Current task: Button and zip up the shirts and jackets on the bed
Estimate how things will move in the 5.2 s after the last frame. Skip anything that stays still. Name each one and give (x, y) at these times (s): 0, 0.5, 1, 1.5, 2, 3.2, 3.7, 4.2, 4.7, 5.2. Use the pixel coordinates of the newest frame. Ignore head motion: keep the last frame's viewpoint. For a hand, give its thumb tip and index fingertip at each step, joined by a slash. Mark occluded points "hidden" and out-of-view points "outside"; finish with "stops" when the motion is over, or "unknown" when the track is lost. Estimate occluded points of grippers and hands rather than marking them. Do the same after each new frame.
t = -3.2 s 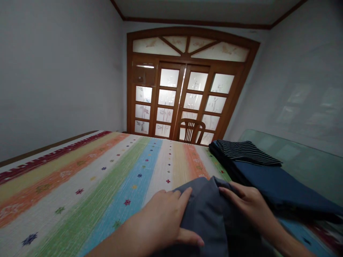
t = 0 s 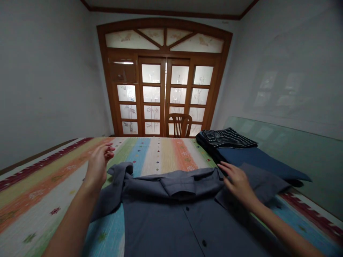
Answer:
gray-blue button-up shirt: (189, 216) (181, 200) (178, 189) (180, 191) (181, 198) (188, 208) stops
left hand: (109, 148)/(112, 145) (148, 179)/(145, 183) (156, 188)/(153, 177) (147, 179)/(146, 173) (152, 182)/(150, 173) (200, 245)/(203, 234) (195, 239)/(204, 243) (205, 250)/outside (198, 239)/outside (201, 247)/outside
right hand: (225, 177)/(217, 167) (185, 161)/(182, 163) (185, 154)/(187, 143) (180, 205)/(174, 191) (188, 214)/(185, 210) (204, 231)/(206, 240) (211, 240)/(211, 250) (207, 237)/(206, 245) (207, 242)/(204, 245) (210, 251)/(206, 253)

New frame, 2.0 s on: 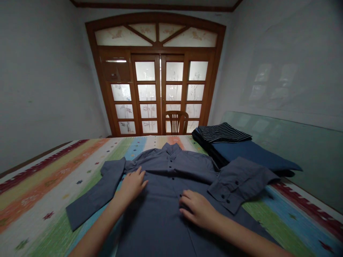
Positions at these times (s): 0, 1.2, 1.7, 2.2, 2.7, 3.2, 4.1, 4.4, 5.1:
gray-blue button-up shirt: (176, 194) (183, 204) (182, 205) (182, 205) (182, 206) (182, 206) (182, 207) (182, 208) (183, 211)
left hand: (146, 180)/(145, 172) (193, 239)/(195, 229) (188, 234)/(197, 237) (197, 244)/(197, 254) (191, 234)/(189, 254) (193, 241)/outside (195, 237)/(192, 251) (194, 231)/(186, 248) (195, 227)/(186, 241)
right hand: (181, 210)/(179, 206) (196, 226)/(198, 234) (203, 234)/(203, 243) (199, 231)/(198, 239) (199, 236)/(196, 239) (202, 244)/(199, 247) (196, 236)/(201, 244) (197, 235)/(199, 242) (198, 242)/(201, 248)

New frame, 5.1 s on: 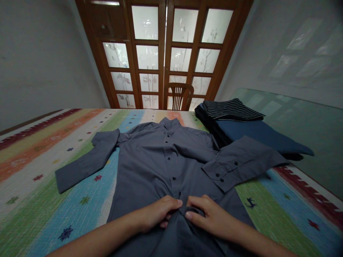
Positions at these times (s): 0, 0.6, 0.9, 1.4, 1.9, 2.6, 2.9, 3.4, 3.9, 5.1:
gray-blue button-up shirt: (175, 183) (174, 184) (174, 185) (174, 186) (174, 185) (175, 185) (177, 188) (176, 190) (177, 192) (176, 194)
left hand: (184, 203)/(173, 213) (181, 227)/(173, 230) (181, 224)/(172, 230) (190, 247)/(173, 249) (188, 218)/(182, 233) (185, 212)/(180, 224) (185, 218)/(176, 225) (187, 209)/(170, 219) (185, 206)/(172, 219) (187, 218)/(177, 227)
right hand: (185, 213)/(187, 217) (191, 230)/(195, 233) (189, 228)/(193, 233) (203, 185)/(194, 179) (190, 211)/(189, 213) (187, 200)/(187, 207) (186, 204)/(186, 210) (183, 204)/(183, 212) (185, 218)/(183, 215) (189, 200)/(189, 205)

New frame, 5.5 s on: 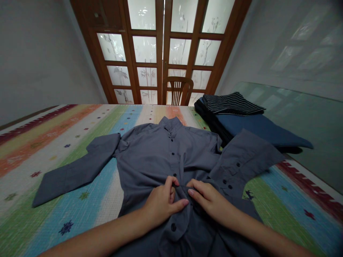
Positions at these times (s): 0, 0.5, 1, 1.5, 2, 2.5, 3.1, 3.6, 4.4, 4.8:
left hand: (185, 201)/(179, 188) (175, 198)/(174, 204) (173, 199)/(182, 193) (184, 203)/(178, 206) (181, 195)/(172, 208) (181, 203)/(175, 210) (179, 211)/(169, 212) (182, 207)/(169, 213) (181, 194)/(184, 195) (180, 187)/(176, 180)
right hand: (187, 191)/(185, 197) (189, 193)/(188, 202) (186, 197)/(187, 201) (184, 197)/(186, 203) (183, 203)/(184, 205) (184, 207)/(185, 207) (188, 215)/(194, 222) (188, 205)/(190, 211) (183, 186)/(179, 182) (185, 180)/(183, 185)

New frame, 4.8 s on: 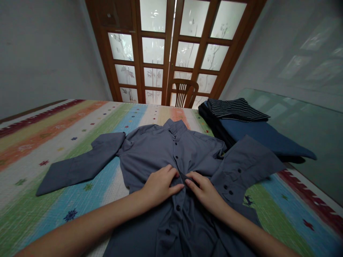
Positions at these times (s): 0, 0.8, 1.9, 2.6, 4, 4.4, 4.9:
gray-blue button-up shirt: (178, 186) (179, 187) (178, 188) (178, 190) (168, 168) (168, 160) (168, 159)
left hand: (181, 186)/(177, 179) (173, 182)/(177, 181) (180, 185)/(168, 190) (179, 188)/(167, 191) (171, 149)/(163, 155) (168, 144)/(163, 157) (172, 159)/(165, 165)
right hand: (186, 180)/(184, 184) (185, 189)/(181, 189) (182, 189)/(182, 190) (182, 192)/(180, 190) (171, 152)/(168, 150) (175, 150)/(176, 152) (182, 144)/(179, 140)

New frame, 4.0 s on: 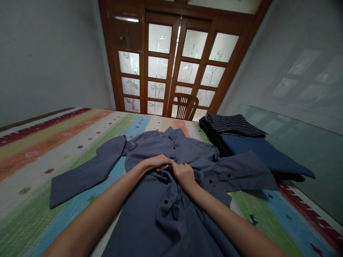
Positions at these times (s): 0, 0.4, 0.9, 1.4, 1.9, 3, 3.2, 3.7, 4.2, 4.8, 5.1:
gray-blue button-up shirt: (171, 181) (172, 172) (172, 171) (173, 171) (174, 168) (174, 170) stops
left hand: (176, 161)/(167, 167) (173, 157)/(167, 170) (175, 172)/(169, 177) (172, 149)/(172, 152) (176, 152)/(174, 150) (175, 152)/(174, 156) (174, 152)/(173, 157) (174, 152)/(173, 154) (173, 151)/(171, 155) (173, 150)/(170, 154) (173, 152)/(168, 156)
right hand: (175, 165)/(172, 162) (178, 162)/(180, 164) (186, 157)/(183, 153) (174, 155)/(175, 158) (177, 147)/(178, 151) (177, 152)/(175, 153) stops

